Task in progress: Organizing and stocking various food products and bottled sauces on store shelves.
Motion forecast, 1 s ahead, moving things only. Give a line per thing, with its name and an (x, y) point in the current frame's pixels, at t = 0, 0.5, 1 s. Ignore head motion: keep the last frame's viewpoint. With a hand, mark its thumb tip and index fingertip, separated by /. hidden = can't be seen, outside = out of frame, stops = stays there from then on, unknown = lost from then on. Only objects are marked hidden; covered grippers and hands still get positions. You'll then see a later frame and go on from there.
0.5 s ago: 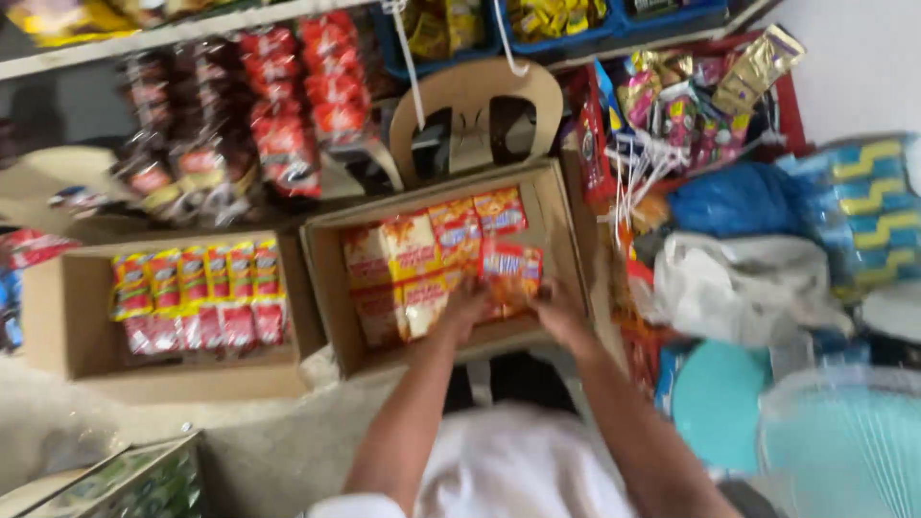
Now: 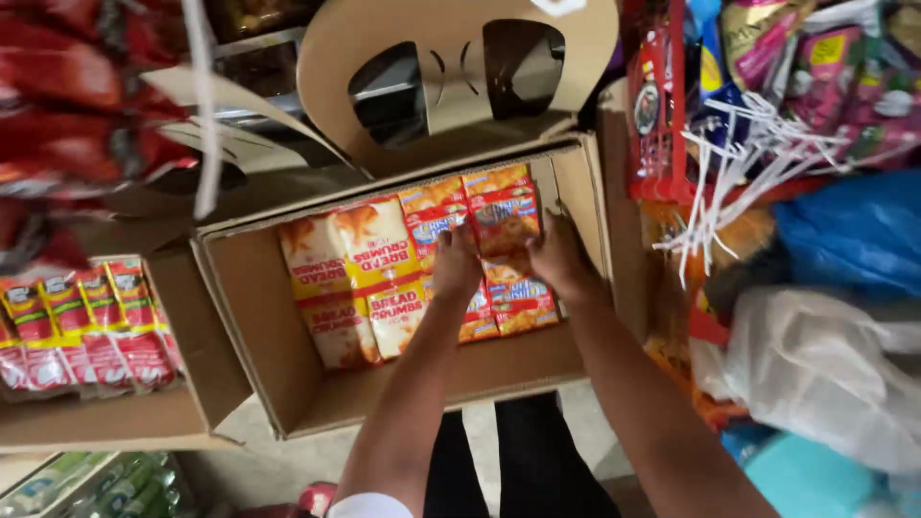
red and orange breading mix packet: (505, 224) (486, 238) (501, 213)
left hand: (468, 250)/(465, 230) (463, 264)/(457, 223) (443, 280)/(424, 222)
right hand: (530, 235)/(534, 217) (482, 265)/(478, 221) (462, 274)/(471, 220)

